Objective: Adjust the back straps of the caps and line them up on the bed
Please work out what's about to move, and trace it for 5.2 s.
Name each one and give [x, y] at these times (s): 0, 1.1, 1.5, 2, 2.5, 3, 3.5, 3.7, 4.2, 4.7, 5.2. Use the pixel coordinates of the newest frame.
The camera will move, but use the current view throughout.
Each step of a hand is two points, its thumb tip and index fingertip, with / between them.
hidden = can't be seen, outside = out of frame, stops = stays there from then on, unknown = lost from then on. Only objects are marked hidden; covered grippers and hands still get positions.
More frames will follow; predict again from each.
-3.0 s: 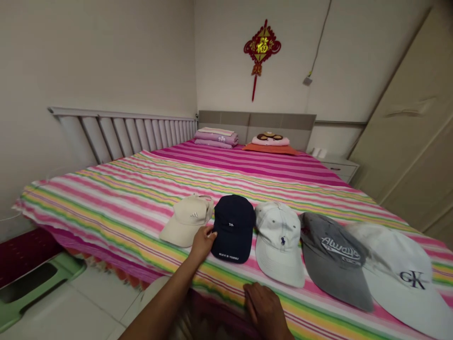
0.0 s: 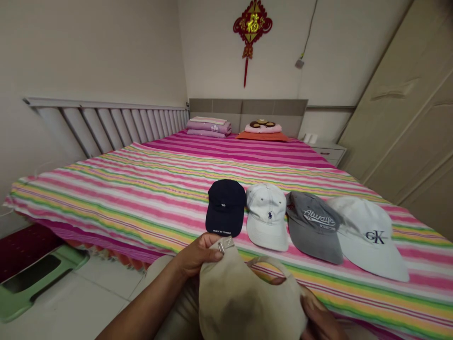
beige cap: [249, 297] [245, 304] [246, 305] [246, 307] [244, 308] [242, 308] [242, 309] [242, 311] [243, 313] stops
left hand: [222, 256]/[227, 253] [243, 257]/[245, 250] [248, 261]/[242, 255] [250, 271]/[248, 255] [235, 245]/[239, 246] [233, 244]/[237, 247] [233, 251]/[237, 249] [235, 256]/[238, 252] [239, 261]/[242, 256] [243, 271]/[243, 259] [241, 272]/[241, 261]
right hand: [299, 298]/[281, 287] [274, 265]/[270, 266] [246, 260]/[255, 266] [250, 250]/[256, 262] [255, 246]/[261, 259] [253, 259]/[260, 267] [252, 261]/[258, 268] [249, 263]/[257, 271] [246, 257]/[253, 268] [247, 261]/[253, 272] [247, 258]/[252, 272]

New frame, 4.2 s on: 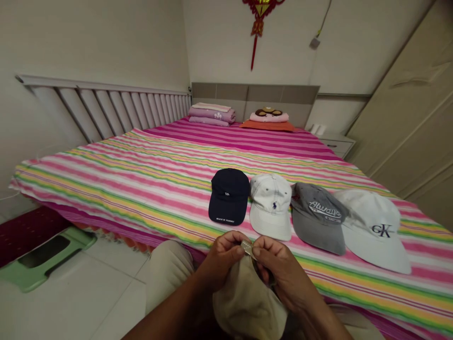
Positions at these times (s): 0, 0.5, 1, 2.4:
left hand: [244, 249]/[247, 243] [248, 258]/[247, 246] [245, 259]/[246, 248] [244, 262]/[246, 264]
right hand: [252, 245]/[258, 255] [252, 249]/[257, 259] [252, 246]/[257, 260] [251, 259]/[260, 269]

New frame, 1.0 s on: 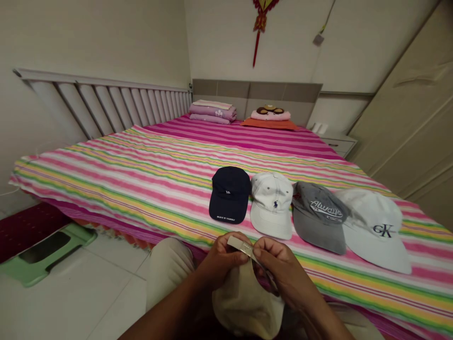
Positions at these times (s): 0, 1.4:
left hand: [247, 258]/[247, 247] [246, 261]/[247, 262]
right hand: [254, 245]/[258, 258] [253, 257]/[262, 268]

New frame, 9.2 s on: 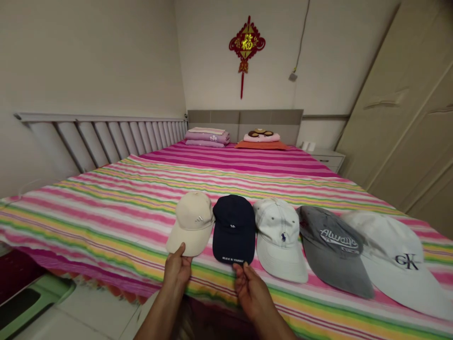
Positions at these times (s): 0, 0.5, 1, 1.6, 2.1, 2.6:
left hand: [185, 243]/[180, 235] [189, 246]/[184, 237] [190, 246]/[185, 237] [190, 246]/[185, 236] [194, 248]/[191, 242] [229, 331]/[227, 327]

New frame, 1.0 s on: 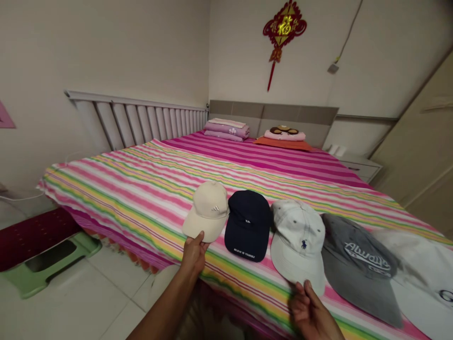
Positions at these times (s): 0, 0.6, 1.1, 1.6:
left hand: [204, 231]/[199, 222] [204, 231]/[199, 221] [207, 234]/[205, 227] [235, 316]/[231, 312]
right hand: [300, 277]/[304, 284] [252, 257]/[255, 259] [253, 266]/[257, 265] unknown

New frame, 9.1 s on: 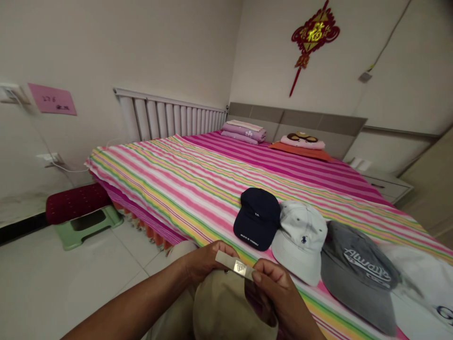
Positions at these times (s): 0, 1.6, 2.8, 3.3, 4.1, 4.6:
beige cap: [232, 302] [231, 274] [199, 198] stops
navy cap: [257, 218] [257, 218] [257, 217] [242, 238] [238, 286] [239, 291]
left hand: [238, 271]/[239, 269] [191, 284]/[199, 271] [173, 200]/[172, 201] [212, 206]/[226, 214] [241, 253]/[245, 248] [242, 259]/[248, 257]
right hand: [251, 269]/[255, 283] [279, 239]/[272, 234] [257, 239]/[261, 246] [254, 264]/[252, 258] [264, 252]/[264, 271] [262, 260]/[265, 276]

